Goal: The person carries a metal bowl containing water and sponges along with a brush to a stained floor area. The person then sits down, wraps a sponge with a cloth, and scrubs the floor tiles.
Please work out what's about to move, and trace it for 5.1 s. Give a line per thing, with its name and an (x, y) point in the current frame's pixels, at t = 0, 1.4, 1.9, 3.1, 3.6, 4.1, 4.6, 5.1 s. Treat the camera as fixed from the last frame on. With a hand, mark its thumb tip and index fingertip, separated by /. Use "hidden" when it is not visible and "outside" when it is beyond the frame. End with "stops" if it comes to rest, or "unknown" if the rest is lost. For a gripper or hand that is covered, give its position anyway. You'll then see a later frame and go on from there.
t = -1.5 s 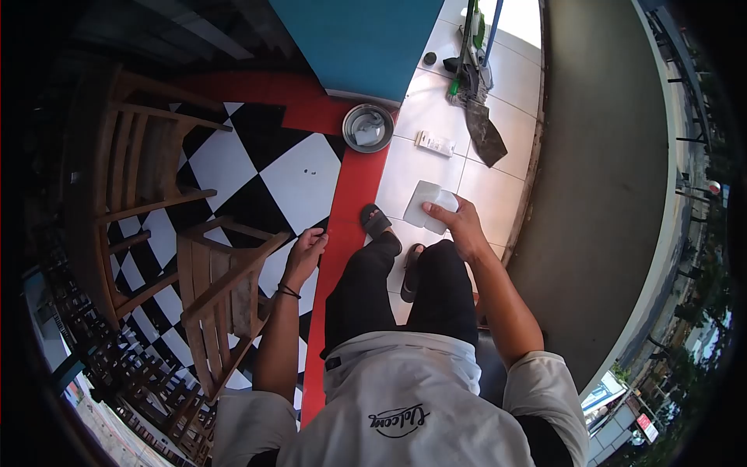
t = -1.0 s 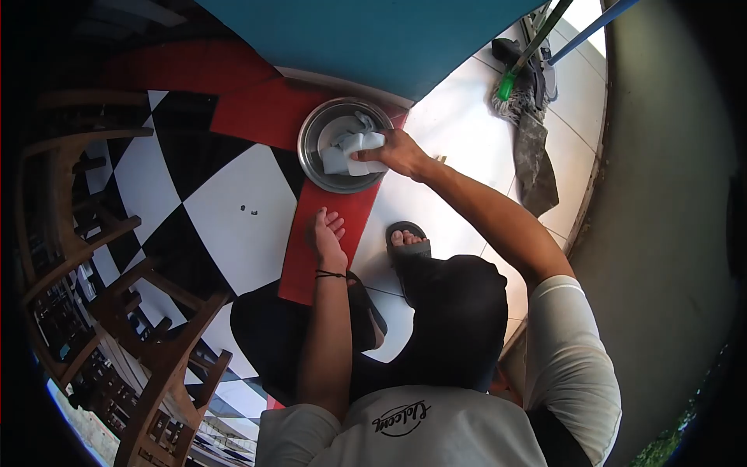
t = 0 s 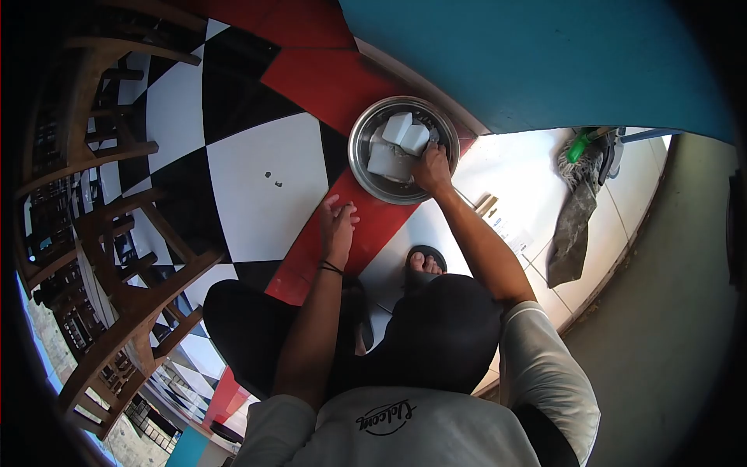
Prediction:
round metal bowl: (404, 149) (396, 161) (387, 168) (334, 198) hidden hidden outside outside
gray bristle brush: hidden hidden hidden (535, 226) hidden hidden hidden outside
pair of white sponge blocks: (406, 133) (413, 152) (408, 161) (374, 177) hidden hidden outside outside
left hand: (349, 202)/(340, 197) (378, 194)/(376, 189) (368, 202)/(369, 197) (314, 255)/(313, 237) unknown
right hand: (416, 161)/(426, 149) (557, 90)/(566, 81) (545, 81)/(553, 72) (579, 275)/(635, 202) unknown

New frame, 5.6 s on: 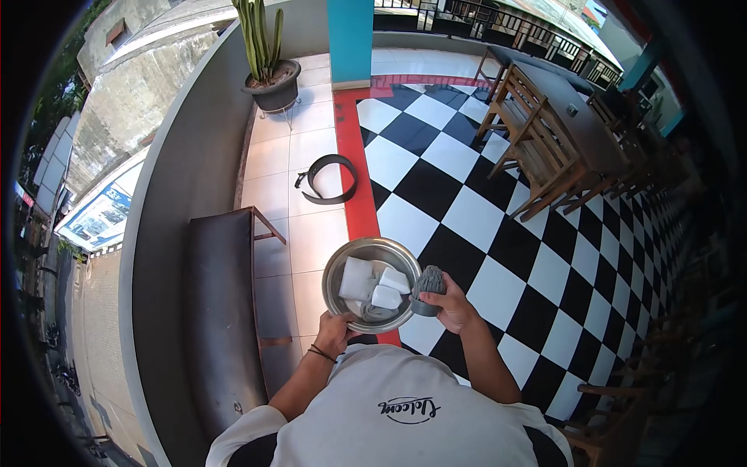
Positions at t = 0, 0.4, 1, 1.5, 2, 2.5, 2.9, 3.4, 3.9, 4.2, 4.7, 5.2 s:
round metal bowl: (372, 285) (380, 142) (396, 52) (415, 26) (436, 13) (459, 8) (475, 10) (493, 17) (513, 22) (527, 27) (545, 35) (553, 39)
gray bristle brush: (428, 291) (440, 150) (426, 35) (445, 22) (453, 4) (473, 4) (487, 5) (502, 10) (520, 17) (535, 21) (553, 30) (559, 33)
pair of white sponge blocks: (391, 288) (395, 144) (405, 53) (422, 28) (441, 14) (464, 9) (480, 12) (497, 18) (517, 24) (531, 28) (548, 36) (555, 39)
left hand: (352, 316)/(352, 309) (361, 158)/(362, 157) (385, 57)/(386, 59) (404, 27)/(405, 29) (429, 12)/(429, 14) (451, 6)/(452, 8) (469, 8)/(469, 10) (486, 14)/(486, 16) (508, 18)/(508, 20) (523, 24)/(523, 25) (541, 33)/(541, 34) (552, 38)/(551, 39)
right hand: (422, 295)/(425, 273) (435, 147)/(442, 147) (423, 31)/(427, 37) (443, 18)/(445, 25) (451, 1)/(453, 6) (472, 2)/(475, 6) (486, 3)/(488, 7) (501, 8)/(503, 12) (519, 15)/(521, 19) (534, 19)/(535, 23) (553, 28)/(553, 31) (559, 32)/(557, 33)

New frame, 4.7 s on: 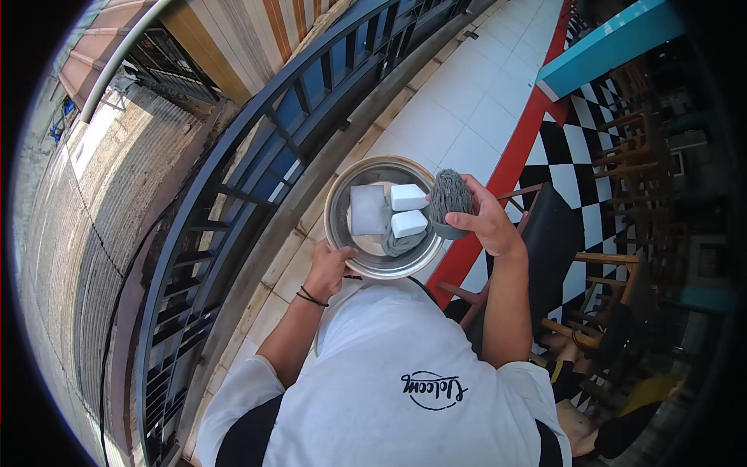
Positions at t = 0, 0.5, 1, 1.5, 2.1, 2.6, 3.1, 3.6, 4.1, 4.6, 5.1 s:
round metal bowl: (385, 217) (420, 95) (428, 106) (439, 189) (437, 221) (437, 247) (411, 263) (407, 262) (406, 257) stops
gray bristle brush: (451, 204) (452, 41) (426, 42) (416, 131) (394, 183) (390, 221) (372, 232) (366, 222) (381, 239) (440, 257) (609, 140)
pair of white sponge blocks: (409, 210) (435, 86) (442, 94) (447, 173) (434, 205) (431, 241) (404, 258) (401, 259) (399, 255) (406, 256) (406, 256)
left hand: (354, 249)/(358, 240) (421, 131)/(413, 129) (454, 131)/(442, 135) (472, 200)/(462, 205) (469, 210)/(462, 216) (461, 236)/(456, 240) (428, 257)/(426, 259) (421, 253)/(420, 255) (419, 246)/(417, 250) (467, 246)/(464, 241) (585, 90)/(581, 86)
right hand: (446, 217)/(442, 182) (460, 43)/(438, 40) (440, 43)/(406, 46) (433, 133)/(397, 138) (408, 181)/(379, 195) (400, 220)/(377, 229) (379, 231)/(365, 239) (372, 221)/(358, 228) (387, 236)/(378, 244) (448, 249)/(440, 264) (606, 130)/(613, 146)

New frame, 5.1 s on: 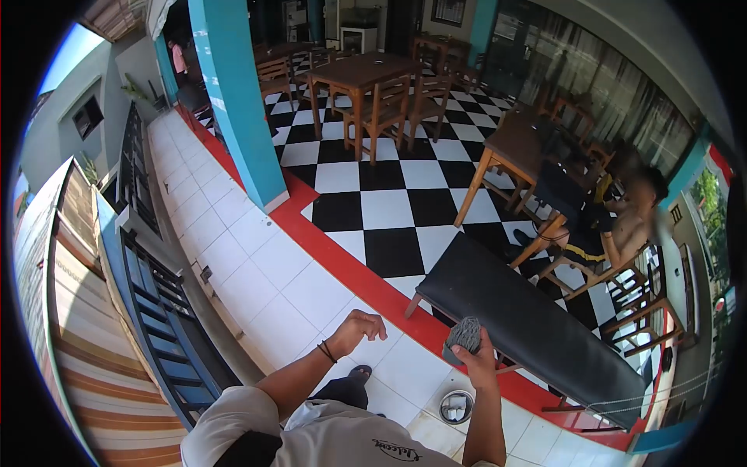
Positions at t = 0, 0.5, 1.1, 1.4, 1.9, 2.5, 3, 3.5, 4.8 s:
gray bristle brush: (462, 340) (220, 217) (191, 134) (183, 120) (174, 104) (158, 95) (151, 91) (148, 95) (156, 123)
left hand: (373, 334)/(365, 336) (190, 233)/(188, 248) (171, 150)/(173, 149) (162, 136)/(164, 136) (156, 107)/(158, 107) (145, 104)/(146, 104) (141, 95)/(142, 95) (144, 100)/(143, 102) (186, 138)/(188, 139)
right hand: (452, 345)/(464, 324) (213, 220)/(221, 210) (187, 133)/(191, 134) (180, 120)/(183, 121) (171, 104)/(174, 104) (156, 95)/(157, 97) (150, 90)/(150, 92) (148, 94)/(146, 97) (156, 121)/(156, 127)

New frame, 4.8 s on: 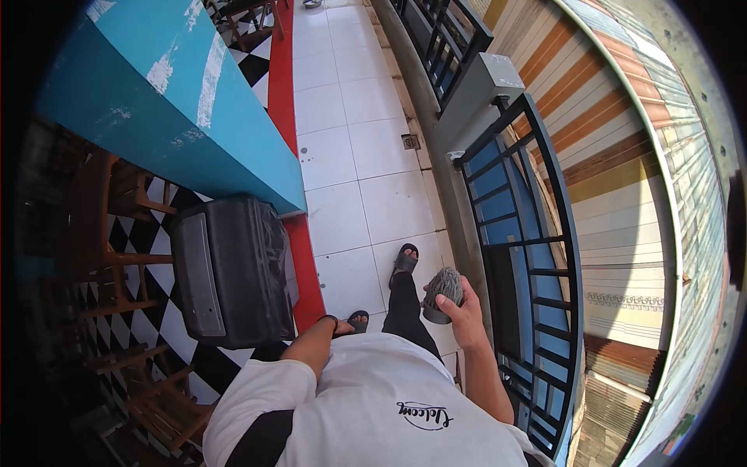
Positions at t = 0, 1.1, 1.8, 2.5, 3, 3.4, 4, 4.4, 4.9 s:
gray bristle brush: (442, 295) outside outside outside outside outside outside outside outside
left hand: (356, 331)/(355, 339) (345, 89)/(347, 98) outside/(342, 9) outside outside outside (299, 0)/(295, 6) (311, 24)/(311, 30) (308, 31)/(309, 37)
right hand: (437, 296)/(441, 278) outside outside outside outside outside outside outside outside

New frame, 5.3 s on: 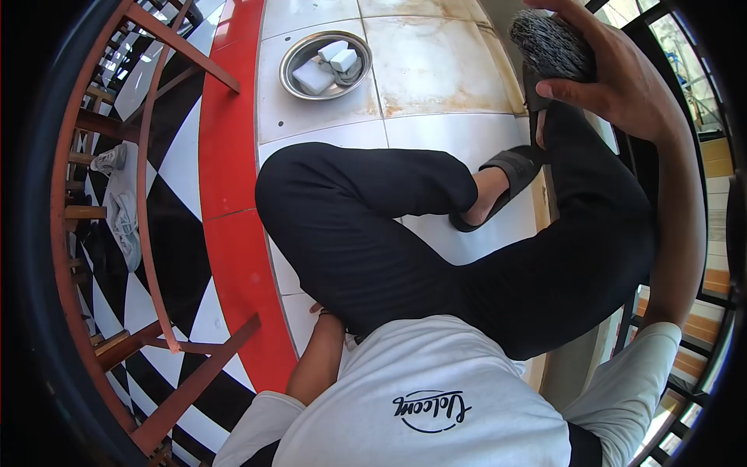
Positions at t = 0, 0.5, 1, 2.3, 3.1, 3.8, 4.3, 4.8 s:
gray bristle brush: (553, 49) (494, 53) (384, 123) (375, 148) stops
left hand: (324, 274)/(337, 276) (315, 284)/(333, 278) (269, 118)/(280, 138) unknown
right hand: (522, 92)/outside (507, 94)/(477, 19) (388, 130)/(401, 101) unknown

